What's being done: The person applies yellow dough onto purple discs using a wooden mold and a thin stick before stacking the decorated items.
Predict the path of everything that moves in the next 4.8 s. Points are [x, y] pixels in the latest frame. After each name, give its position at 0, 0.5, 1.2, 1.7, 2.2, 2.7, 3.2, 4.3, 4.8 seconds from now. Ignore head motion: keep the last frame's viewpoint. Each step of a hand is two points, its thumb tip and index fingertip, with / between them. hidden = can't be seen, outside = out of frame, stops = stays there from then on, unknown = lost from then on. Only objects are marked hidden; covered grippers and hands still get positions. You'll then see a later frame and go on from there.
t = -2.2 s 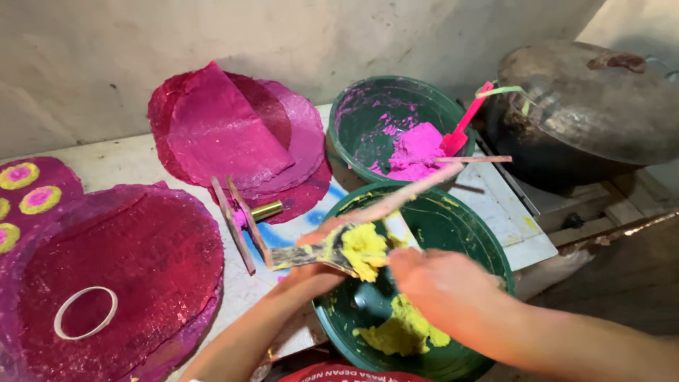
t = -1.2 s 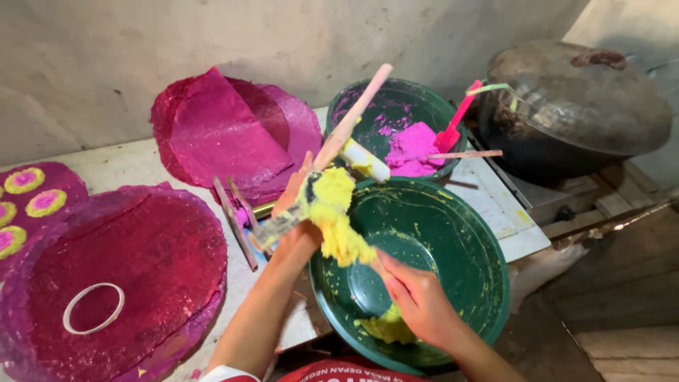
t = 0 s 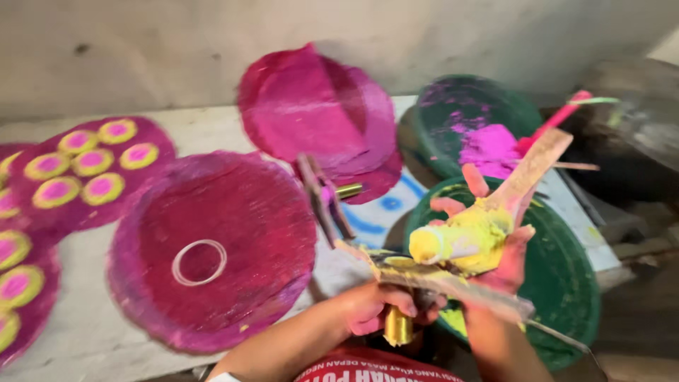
wooden press half with brass barrel: [408, 278] [232, 332] [227, 207] [188, 257] [152, 278] [150, 277] [105, 276] [264, 221] [284, 224]
wooden press half with white plunger: [483, 228] [217, 329] [268, 201] [226, 235] [168, 245] [165, 251] [133, 258] [294, 210] [315, 218]
white plastic ring: [199, 262] [199, 262] [195, 277] [170, 292] stops
lump of yellow dough: [423, 299] [347, 325] hidden hidden hidden hidden hidden hidden hidden
left hand: [408, 306]/[424, 285] [258, 355]/[259, 335] [173, 269]/[164, 251] [79, 289]/[113, 249] [28, 257]/[45, 243] [56, 258]/[70, 251] outside/[30, 253] [145, 310]/[142, 300] [148, 320]/[144, 295]
right hand: [522, 244]/[505, 178] [233, 355]/[217, 322] [263, 275]/[256, 247] [246, 262]/[239, 283] [224, 236]/[248, 273] [202, 245]/[250, 274] [172, 257]/[207, 274] [311, 240]/[266, 265] [324, 251]/[287, 262]

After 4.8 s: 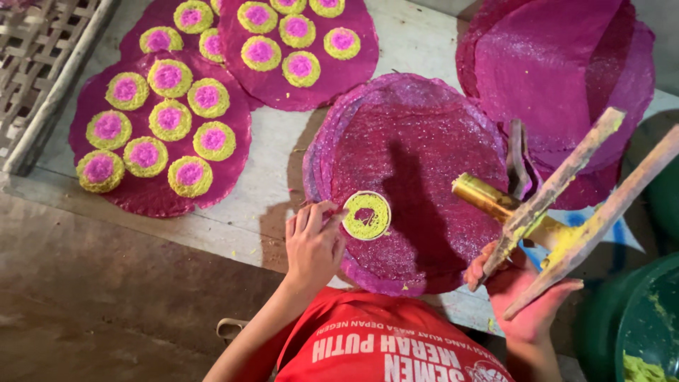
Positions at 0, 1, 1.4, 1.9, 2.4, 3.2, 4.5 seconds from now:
wooden press half with brass barrel: [525, 218] [478, 189] [383, 166] [376, 156] [354, 155] [450, 132] [413, 151]
wooden press half with white plunger: [581, 239] [528, 191] [414, 146] [402, 144] [375, 143] [485, 119] [434, 142]
white plastic ring: [366, 215] [375, 170] [366, 173] [366, 173] [366, 173] [366, 170] [373, 186]
left hand: [341, 234]/[346, 210] [385, 169]/[362, 108] [295, 81]/[327, 96] [306, 89]/[323, 104] [278, 83]/[298, 102] [376, 186]/[343, 133] [386, 93]/[394, 97]
right hand: [588, 289]/[494, 251] [549, 243]/[464, 230] [456, 160]/[470, 205] [433, 158]/[464, 191] [407, 157]/[414, 180] [511, 178]/[460, 170] [464, 165]/[452, 171]

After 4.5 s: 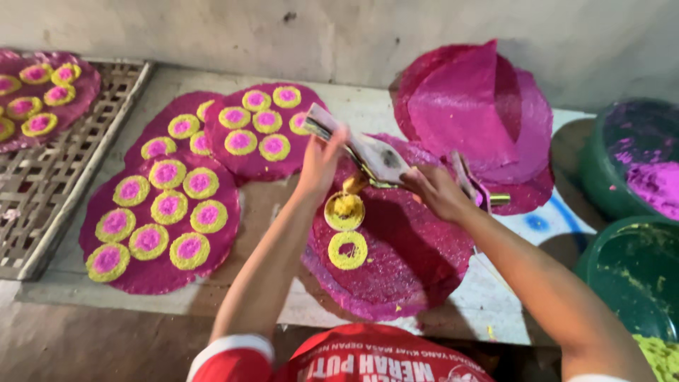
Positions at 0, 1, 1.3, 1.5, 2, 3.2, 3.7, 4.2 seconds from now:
wooden press half with brass barrel: [366, 170] [404, 341] [402, 323] [303, 260] [390, 270] [383, 260] [354, 236] [257, 231]
wooden press half with white plunger: [380, 159] [464, 335] [436, 330] [478, 272] [457, 227] [428, 217] [385, 188] [269, 168]
thin wooden skewer: hidden hidden [530, 277] [552, 302] [546, 290] hidden hidden [510, 275]
left hand: [330, 129]/[340, 134] [414, 342]/[422, 333] [376, 309]/[377, 297] [326, 294]/[339, 286] [405, 303]/[412, 290] [403, 296]/[406, 276] [370, 265]/[370, 249] [287, 243]/[281, 224]
right hand: [408, 171]/[404, 182] [508, 354]/[486, 317] [537, 364]/[515, 343] [535, 270]/[533, 248] [509, 255]/[522, 250] [507, 242]/[479, 223] [507, 239]/[496, 212] [535, 341]/[509, 325]

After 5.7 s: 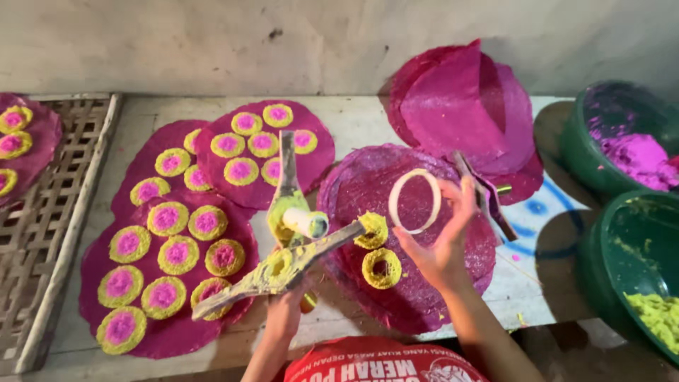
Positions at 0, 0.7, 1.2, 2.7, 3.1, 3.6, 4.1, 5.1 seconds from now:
wooden press half with brass barrel: [281, 270] [326, 193] [337, 192] [371, 248] [389, 257] [460, 242] [439, 254] [340, 276]
wooden press half with white plunger: [290, 210] [339, 146] [352, 149] [399, 188] [375, 200] [477, 171] [479, 199] [364, 204]
white plastic ring: [415, 201] [416, 183] stops
flat dough spatula stick: hidden hidden hidden outside outside outside [533, 258] [462, 253]
lump of yellow dough: [656, 316] [656, 316] [656, 316] [656, 316] [636, 298] [623, 242] [474, 245] [376, 262]
left hand: [304, 283]/[292, 255] [345, 212]/[346, 203] [356, 207]/[353, 194] [399, 255]/[391, 232] [403, 260]/[389, 238] [484, 216]/[469, 193] [461, 252]/[458, 217] [376, 261]/[358, 227]
right hand: [386, 231]/[440, 185] [366, 237]/[369, 204] [385, 230]/[388, 214] [619, 266]/[635, 241] [678, 319]/[678, 313] outside/[674, 275] [521, 263]/[508, 252] [485, 244]/[463, 230]

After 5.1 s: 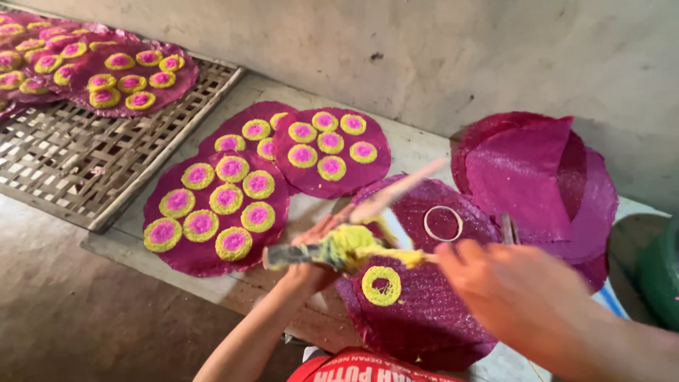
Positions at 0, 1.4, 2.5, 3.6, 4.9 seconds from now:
wooden press half with brass barrel: [327, 253] [334, 244] [350, 192] [384, 201] [447, 267]
wooden press half with white plunger: [377, 204] [376, 193] [365, 141] [421, 135] [528, 246]
flat dough spatula stick: [419, 257] [395, 252] [400, 262] [463, 223] hidden
lump of yellow dough: [353, 244] [365, 234] [370, 234] [446, 202] outside
left hand: [364, 258]/[363, 221] [360, 235]/[352, 198] [360, 205]/[357, 189] [411, 228]/[410, 211] [439, 304]/[462, 292]
right hand: [461, 277]/[448, 257] [419, 259]/[411, 242] [410, 271]/[406, 250] [457, 236]/[451, 217] outside

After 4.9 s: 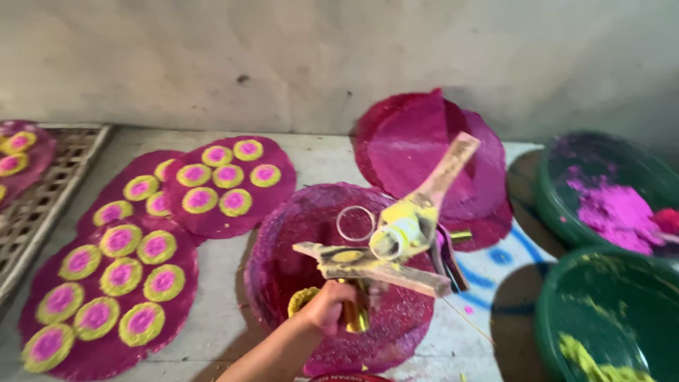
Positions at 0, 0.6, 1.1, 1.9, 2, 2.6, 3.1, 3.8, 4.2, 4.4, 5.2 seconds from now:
wooden press half with brass barrel: [355, 263] [341, 303] [333, 295] [437, 230] [419, 226] [308, 259] [303, 265] [284, 239] [293, 241] [285, 230] [287, 223]
wooden press half with white plunger: [416, 218] [451, 293] [387, 299] [495, 249] [476, 240] [351, 250] [334, 231] [299, 214] [305, 219] [301, 211] [308, 207]
white plastic ring: [355, 223] [355, 223] [355, 223] [295, 240] [293, 252] [286, 252] stops
left hand: [357, 301]/[376, 281] [361, 340]/[364, 308] [365, 327]/[373, 295] [296, 257]/[299, 252] [297, 270]/[298, 264] [319, 258]/[312, 228] [197, 244]/[250, 182] [198, 210]/[219, 194] [224, 209]/[231, 200] [223, 199]/[234, 190] [209, 186]/[233, 178]
right hand: [621, 350]/[661, 343] [452, 330]/[439, 282] [412, 340]/[396, 254] [456, 296]/[428, 258] [440, 291]/[412, 256] [361, 325]/[346, 292] [394, 242]/[376, 271] [338, 213]/[344, 237] [336, 218]/[348, 243] [329, 213]/[335, 226] [345, 211]/[363, 238]

